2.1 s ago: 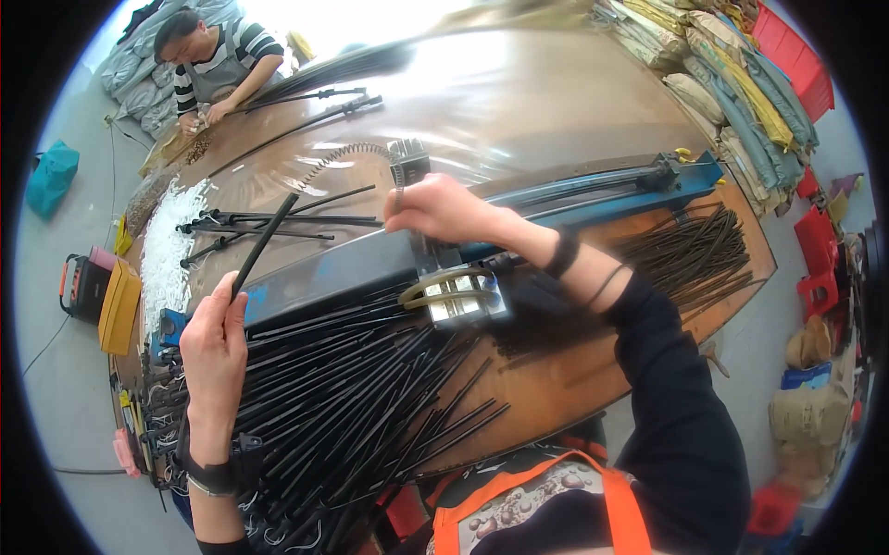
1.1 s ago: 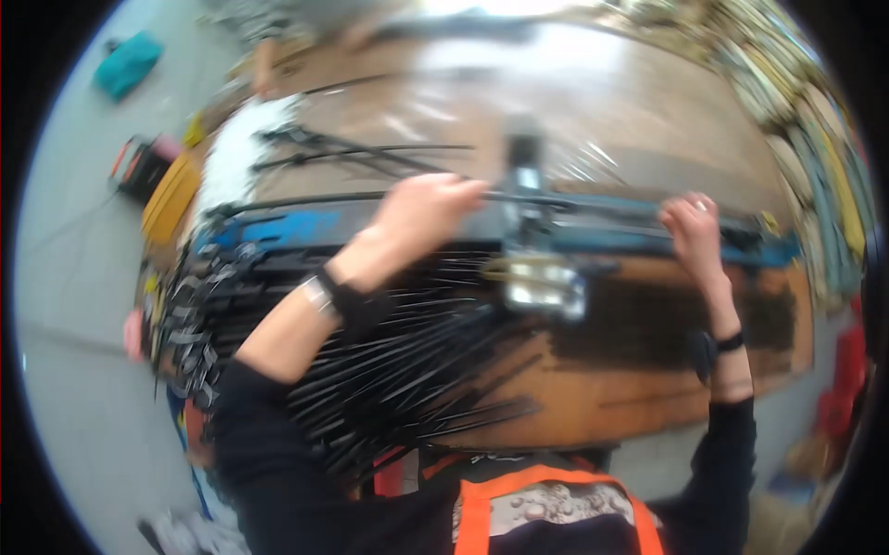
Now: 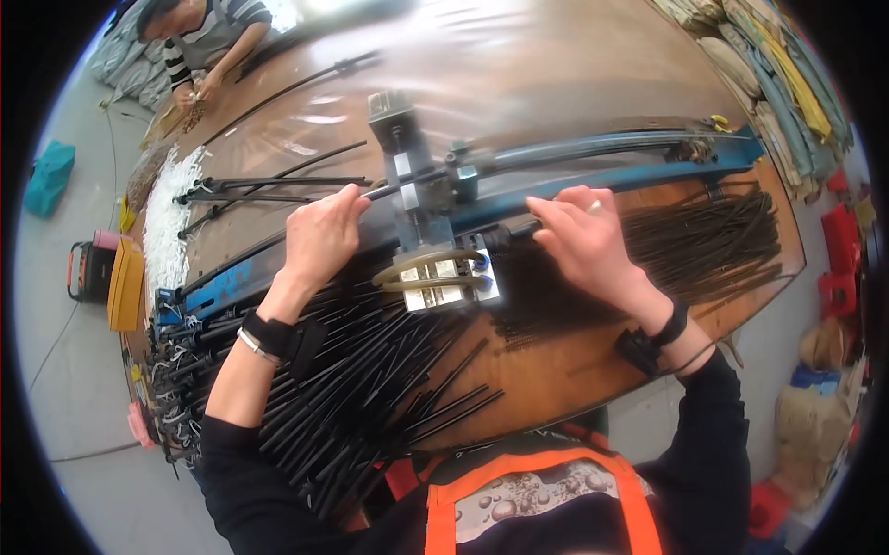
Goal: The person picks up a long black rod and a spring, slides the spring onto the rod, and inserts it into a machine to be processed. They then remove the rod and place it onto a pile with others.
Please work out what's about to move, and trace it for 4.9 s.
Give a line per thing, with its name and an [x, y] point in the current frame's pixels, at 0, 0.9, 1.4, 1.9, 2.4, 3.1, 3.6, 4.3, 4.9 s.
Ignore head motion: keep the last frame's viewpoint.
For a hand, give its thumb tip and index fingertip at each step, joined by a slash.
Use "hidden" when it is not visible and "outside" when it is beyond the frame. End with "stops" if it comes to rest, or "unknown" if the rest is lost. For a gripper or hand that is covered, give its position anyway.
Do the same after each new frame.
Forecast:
long black rod: [306, 228] [262, 200] [262, 200] [262, 200] [262, 200] hidden hidden hidden hidden
long black rod: hidden hidden [326, 483] [302, 483] [355, 462] [608, 230] [610, 181] hidden hidden
long coil spring: hidden hidden hidden hidden [645, 354] [728, 246] [729, 212] [765, 255] [742, 263]
black machine lever: [514, 232] hidden hidden hidden [519, 275] hidden hidden hidden hidden
left hand: [366, 203]/[350, 210] [357, 304]/[356, 301] [399, 416]/[394, 413] [395, 440]/[393, 433] [476, 427]/[470, 408] [622, 252]/[627, 235] [621, 190]/[637, 174] [577, 249]/[601, 214] [614, 279]/[643, 240]
right hand: [547, 231]/[531, 208] [556, 366]/[544, 362] [555, 389]/[554, 385] [536, 366]/[531, 361] [569, 368]/[557, 358] [690, 256]/[714, 212] [699, 207]/[715, 171] [700, 235]/[704, 217] [717, 279]/[722, 246]

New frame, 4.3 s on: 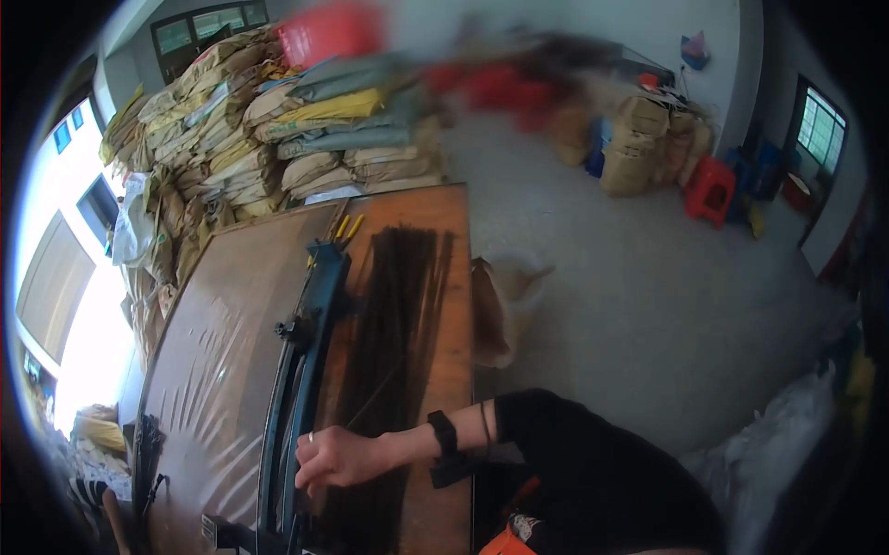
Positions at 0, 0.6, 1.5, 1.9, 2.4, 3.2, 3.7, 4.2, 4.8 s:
long coil spring: [364, 405] [342, 468] [399, 431] [398, 425] [443, 418] [406, 457] [404, 462] [369, 516] outside
left hand: outside outside/[295, 554] outside outside outside/[372, 554] outside/[330, 554] outside/[324, 543] outside unknown
right hand: [313, 501]/[301, 493] [336, 513]/[315, 500] [434, 450]/[421, 435] [438, 451]/[421, 434] [470, 444]/[454, 430] [456, 493]/[413, 466] [453, 497]/[415, 470] [405, 524]/[404, 521] outside

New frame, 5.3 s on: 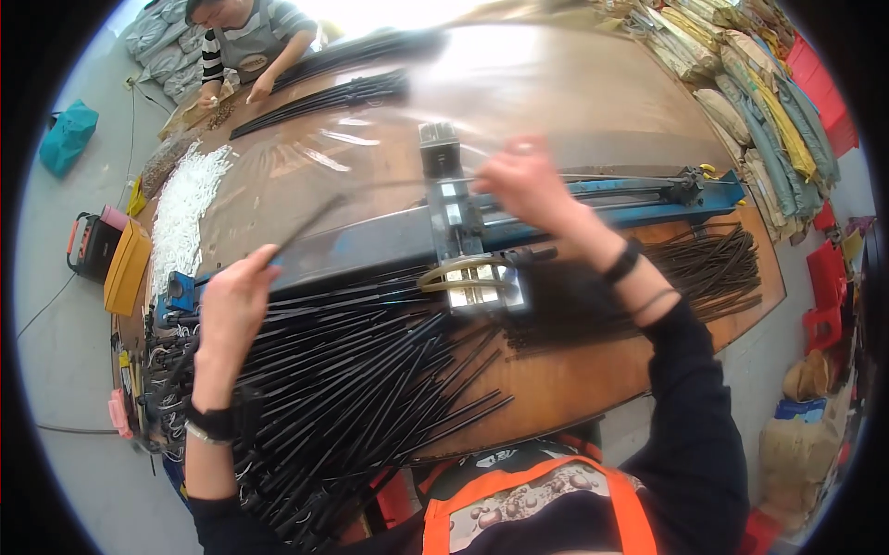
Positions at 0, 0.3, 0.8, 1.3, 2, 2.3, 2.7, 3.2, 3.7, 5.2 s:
long black rod: [250, 272] [321, 232] [308, 248] [331, 235] [278, 214] hidden hidden hidden [341, 131] [341, 131]
long coil spring: [438, 180] [553, 200] [549, 209] hidden hidden hidden hidden hidden hidden hidden
long black rod: hidden hidden hidden hidden hidden hidden hidden [352, 496] [344, 457] [540, 364]
long coil spring: hidden hidden hidden hidden hidden hidden hidden hidden [663, 342] [688, 310]
black machine lever: [536, 257] [536, 257] [536, 257] [554, 242] [532, 265] stops
left hand: [274, 267]/[275, 246] [389, 229]/[386, 223] [402, 227]/[384, 232] [423, 206]/[405, 212] [402, 219]/[402, 212] [376, 276]/[375, 264] [444, 408]/[438, 408] [439, 433]/[437, 419] [468, 402]/[469, 379] [563, 357]/[567, 336]
right hand: [485, 185]/[492, 183] [585, 195]/[589, 196] [582, 200]/[586, 200] [578, 247]/[577, 223] [557, 352]/[557, 338] [552, 370]/[540, 359] [549, 376]/[528, 371] [523, 403]/[507, 389] [547, 361]/[535, 335] [608, 346]/[599, 325]

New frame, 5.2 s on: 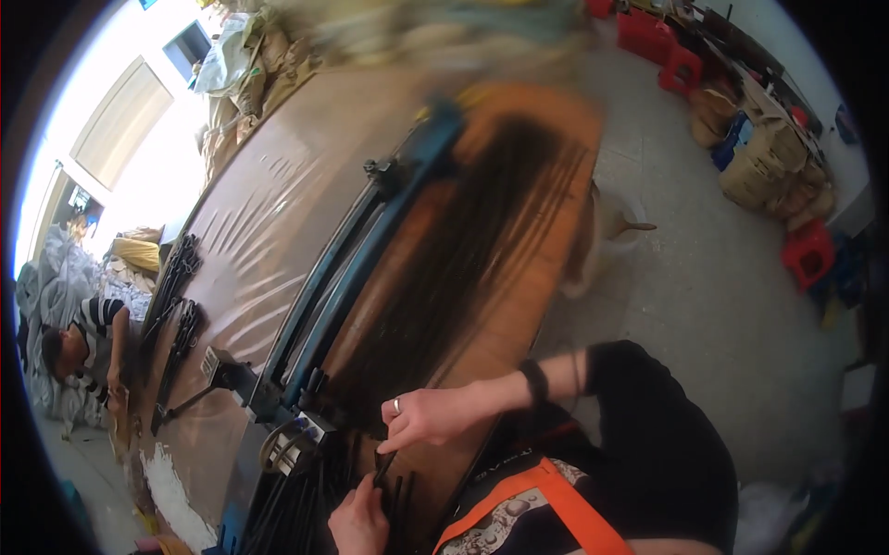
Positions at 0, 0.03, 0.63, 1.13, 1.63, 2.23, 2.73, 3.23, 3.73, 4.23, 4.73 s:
long black rod: [364, 511] [365, 503] [286, 365] [288, 364] [297, 384] [317, 379] [360, 360] [357, 390] [324, 395] [245, 493] [252, 502]
long coil spring: [465, 347] [470, 343] [451, 233] [437, 212] [435, 222] [474, 224] [553, 279] [533, 286] [522, 284] [371, 355] [345, 379]
left hand: [378, 492]/[373, 474] [378, 486]/[373, 468] [331, 342]/[339, 311] [330, 350]/[336, 317] [321, 362]/[325, 332] [359, 347]/[368, 317] [404, 368]/[437, 341] [384, 397]/[409, 372] [344, 401]/[364, 370] [266, 467]/[268, 436] [262, 488]/[263, 459]
right hand: [406, 456]/[384, 451] [407, 451]/[383, 443] [434, 254]/[423, 236] [444, 205]/[442, 202] [432, 204]/[438, 204] [434, 241]/[430, 231] [575, 147]/[579, 137] [559, 120]/[557, 121] [523, 154]/[523, 142] [349, 371]/[345, 366] [325, 420]/[306, 406]

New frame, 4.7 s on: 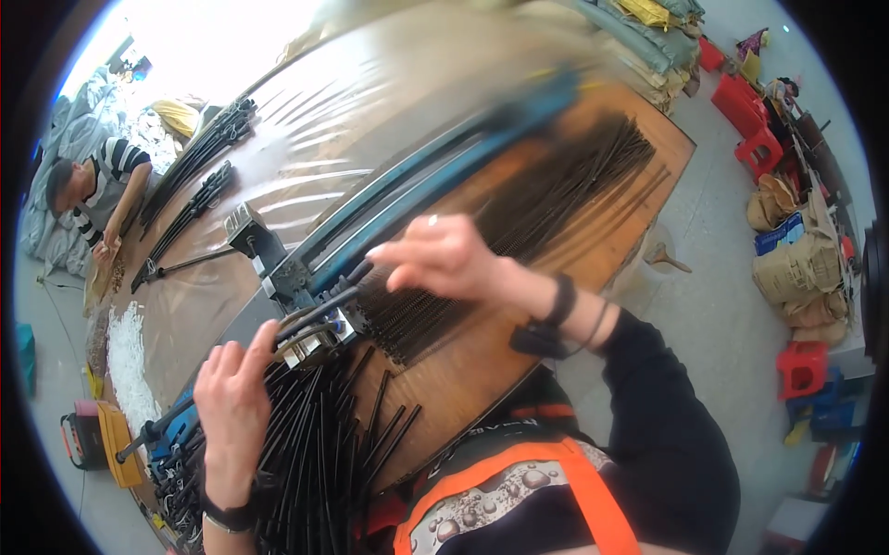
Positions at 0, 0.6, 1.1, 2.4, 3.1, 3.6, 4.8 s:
long black rod: [236, 366] [133, 390] [142, 414] [180, 385] [207, 337] [177, 337] hidden
long coil spring: [424, 243] [204, 225] [181, 275] [324, 252] hidden hidden hidden
left hand: [255, 351]/[273, 313] [139, 391]/[129, 376] [147, 414]/[138, 401] [223, 343]/[219, 350] [235, 307]/[230, 316] [201, 315]/[197, 304] [350, 522]/[334, 507]
right hand: [377, 284]/[363, 259] [246, 269]/[246, 263] [208, 303]/[213, 295] [347, 226]/[353, 226] [361, 280]/[340, 268] [415, 379]/[397, 373] [371, 435]/[384, 438]

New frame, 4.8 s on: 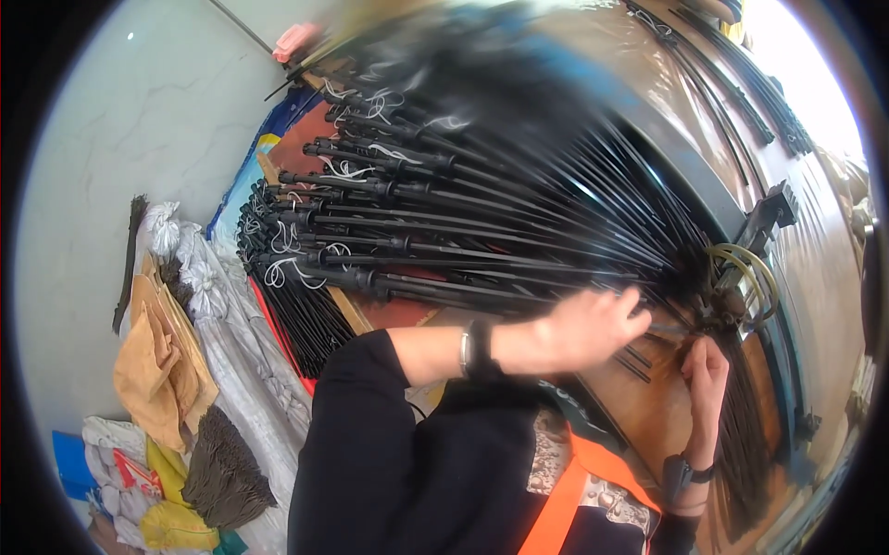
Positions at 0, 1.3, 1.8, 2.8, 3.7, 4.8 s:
long black rod: [493, 304] [504, 315] [498, 315] [596, 219] [839, 321] [764, 170]
long coil spring: hidden hidden hidden hidden [812, 433] [829, 371]
left hand: [616, 323]/[638, 307] [551, 327]/[567, 298] [572, 333]/[594, 308] [595, 354]/[619, 346] [829, 332]/[839, 343] [780, 230]/[807, 250]
right hand: [698, 341]/[682, 347] [677, 383]/[685, 379] [679, 384]/[687, 381] [726, 382]/[734, 376] [814, 405]/[831, 399] [820, 352]/[822, 349]

